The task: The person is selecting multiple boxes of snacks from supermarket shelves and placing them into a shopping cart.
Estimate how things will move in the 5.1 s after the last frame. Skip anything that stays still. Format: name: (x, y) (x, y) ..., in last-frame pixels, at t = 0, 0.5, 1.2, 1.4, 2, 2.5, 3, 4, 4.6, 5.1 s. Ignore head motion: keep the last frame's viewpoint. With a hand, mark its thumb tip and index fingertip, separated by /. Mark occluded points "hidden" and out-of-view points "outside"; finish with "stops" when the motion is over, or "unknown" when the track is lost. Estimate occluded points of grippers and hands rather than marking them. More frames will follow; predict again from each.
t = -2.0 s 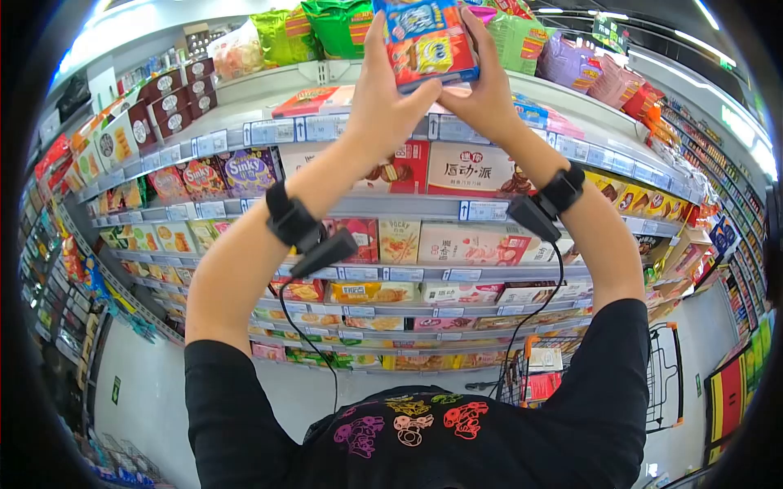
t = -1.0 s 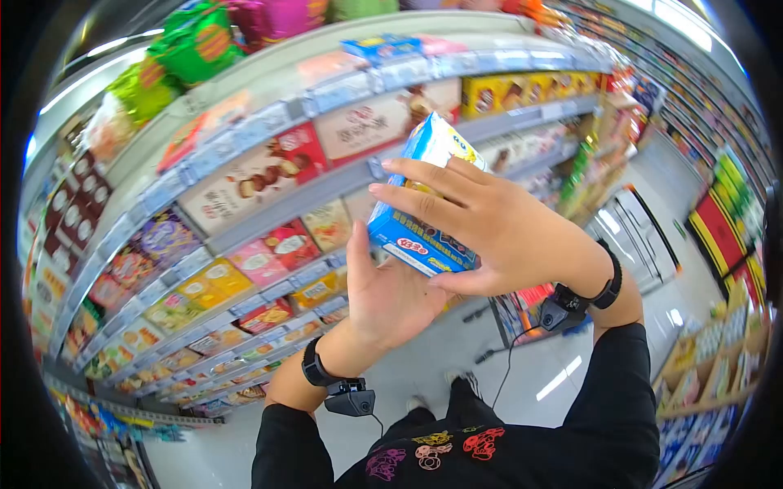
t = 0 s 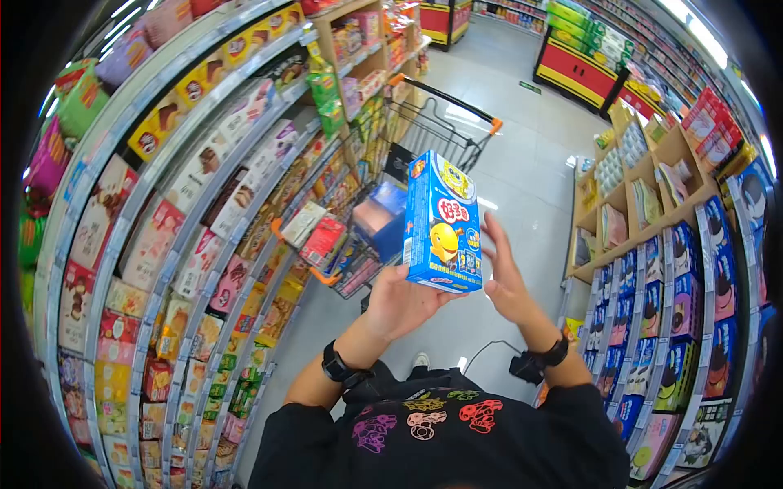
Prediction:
blue and red SpongeBob snack box: (443, 224) (477, 207) (388, 183) (390, 182) (404, 181) (401, 178) (402, 185) stops
left hand: (404, 263)/(457, 241) (468, 222)/(470, 208) (388, 188)/(373, 180) (392, 186)/(373, 182) (408, 183)/(386, 181) (411, 191)/(400, 196) (353, 285)/(340, 286) (136, 385)/(129, 378) unknown
right hand: (480, 279)/(490, 220) (491, 211)/(486, 205) (398, 179)/(397, 178) (400, 176)/(400, 177) (404, 186)/(413, 188) (403, 189)/(410, 186) (361, 223)/(357, 204) (86, 300)/(81, 296) (40, 269)/(39, 259) (41, 271)/(51, 259)

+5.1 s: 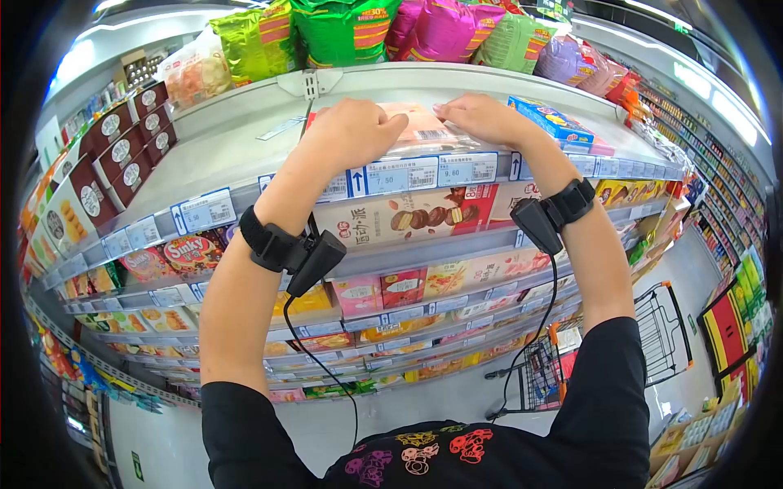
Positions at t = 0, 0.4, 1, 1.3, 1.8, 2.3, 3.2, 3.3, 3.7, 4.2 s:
pink Pocky box: (418, 125) (431, 126) (434, 69) (481, 27) (621, 236) outside hidden hidden (691, 467) (709, 416)
left hand: (399, 121)/(378, 139) (418, 121)/(402, 104) (423, 139)/(418, 61) (448, 131)/(455, 37) (529, 323)/(506, 256) (510, 482)/(490, 481) unknown
right hand: (434, 108)/(450, 125) (433, 102)/(458, 132) (443, 99)/(450, 56) (475, 98)/(510, 28) (520, 270)/(525, 174) (511, 450)/(490, 464) unknown

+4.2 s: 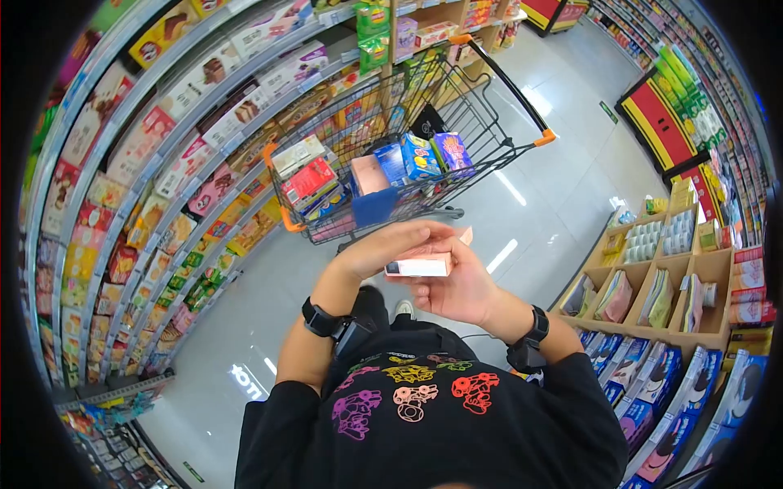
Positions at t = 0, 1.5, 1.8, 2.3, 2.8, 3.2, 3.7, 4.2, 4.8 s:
pink Pocky box: (423, 259) (446, 162) (450, 162) (453, 149) (460, 151) stops
left hand: (431, 230)/(453, 233) (453, 131)/(449, 126) (460, 131)/(452, 128) (414, 154)/(402, 152) (277, 287)/(272, 279) (146, 296)/(146, 288) (48, 194)/(51, 186) (57, 111)/(60, 118) unknown
right hand: (437, 245)/(405, 255) (458, 147)/(462, 143) (457, 150)/(471, 141) (443, 153)/(446, 137) (293, 301)/(274, 286) (170, 214)/(155, 202) (72, 111)/(68, 101) unknown

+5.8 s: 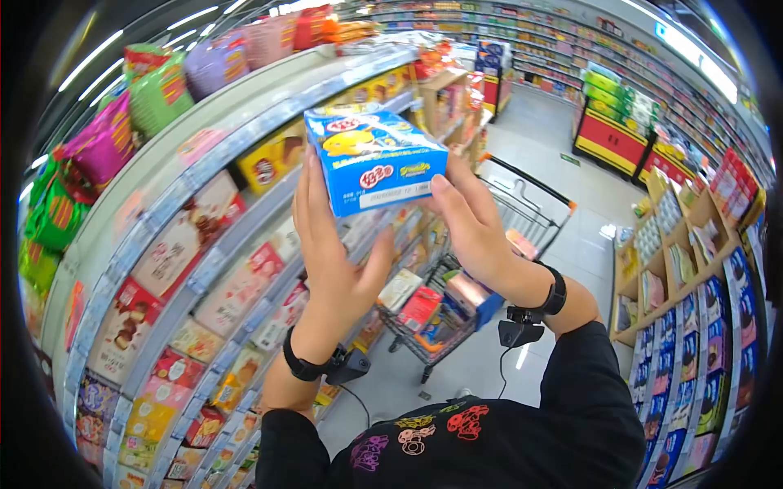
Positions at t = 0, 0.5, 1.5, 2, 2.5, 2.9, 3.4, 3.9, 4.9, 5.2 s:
blue SpongeBob snack box: (373, 159) (553, 223) (501, 270) (499, 238) (497, 246) (497, 248) (500, 248) (499, 258) stops
left hand: (380, 226)/(319, 155) (570, 262)/(576, 218) (495, 268)/(479, 260) (504, 237)/(484, 232) (502, 248)/(484, 240) (506, 252)/(486, 243) (499, 252)/(478, 245) (428, 360)/(413, 360) (82, 386)/(79, 377) (45, 336)/(48, 338)
right hand: (433, 176)/(420, 141) (596, 216)/(576, 218) (521, 269)/(519, 262) (513, 233)/(513, 227) (513, 244)/(511, 235) (516, 251)/(511, 236) (515, 255)/(513, 237) (459, 355)/(441, 338) (107, 343)/(91, 333) (64, 318)/(63, 301)

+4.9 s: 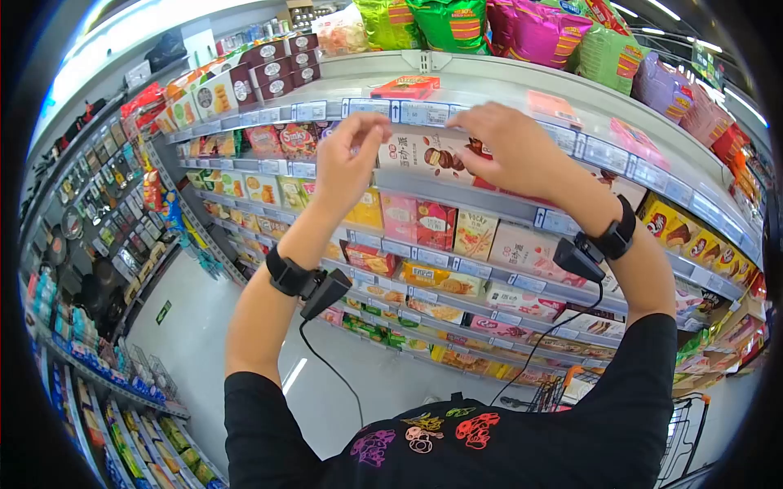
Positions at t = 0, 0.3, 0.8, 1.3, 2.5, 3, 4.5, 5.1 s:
red Pocky box: (406, 88) (406, 88) (404, 88) (406, 40) outside hidden (648, 473) (645, 476)
left hand: (377, 130)/(384, 122) (370, 61)/(366, 65) (402, 52)/(398, 71) (380, 14)/(389, 5) outside unknown
right hand: (466, 155)/(456, 128) (416, 80)/(426, 71) (412, 75)/(424, 84) (418, 25)/outside unknown

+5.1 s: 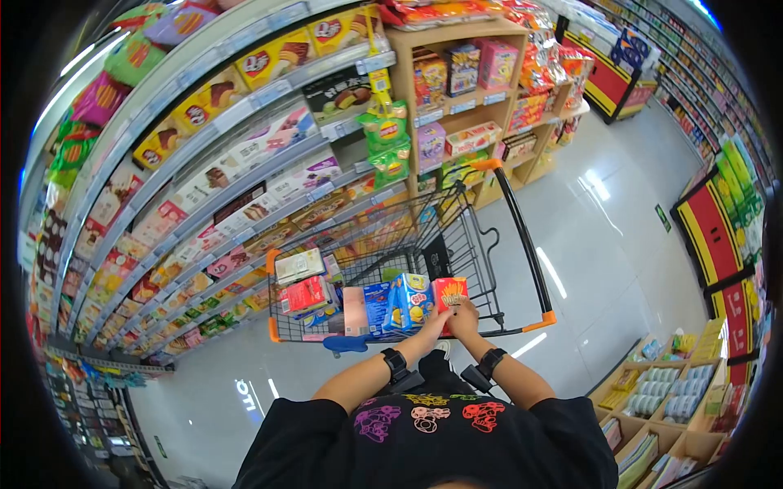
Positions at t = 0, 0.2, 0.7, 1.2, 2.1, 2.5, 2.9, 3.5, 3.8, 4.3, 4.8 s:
pink Pocky box: hidden hidden hidden hidden (71, 207) (83, 189) (84, 186) (72, 179) (57, 177) (76, 244) (94, 305)
left hand: (452, 309)/(450, 302) (427, 321)/(425, 314) (283, 409)/(289, 403) (221, 388)/(226, 383) (62, 225)/(63, 218) (69, 194)/(79, 197) (69, 195)/(83, 196) (67, 198)/(77, 184) (61, 201)/(58, 185) (69, 257)/(74, 251) (89, 319)/(93, 315)
right hand: (447, 313)/(461, 299) (430, 322)/(449, 299) (282, 402)/(275, 388) (219, 361)/(215, 354) (73, 197)/(73, 186) (77, 190)/(89, 174) (76, 189)/(94, 170) (69, 185)/(79, 168) (60, 179)/(62, 160) (71, 236)/(77, 234) (250, 382)/(257, 385)

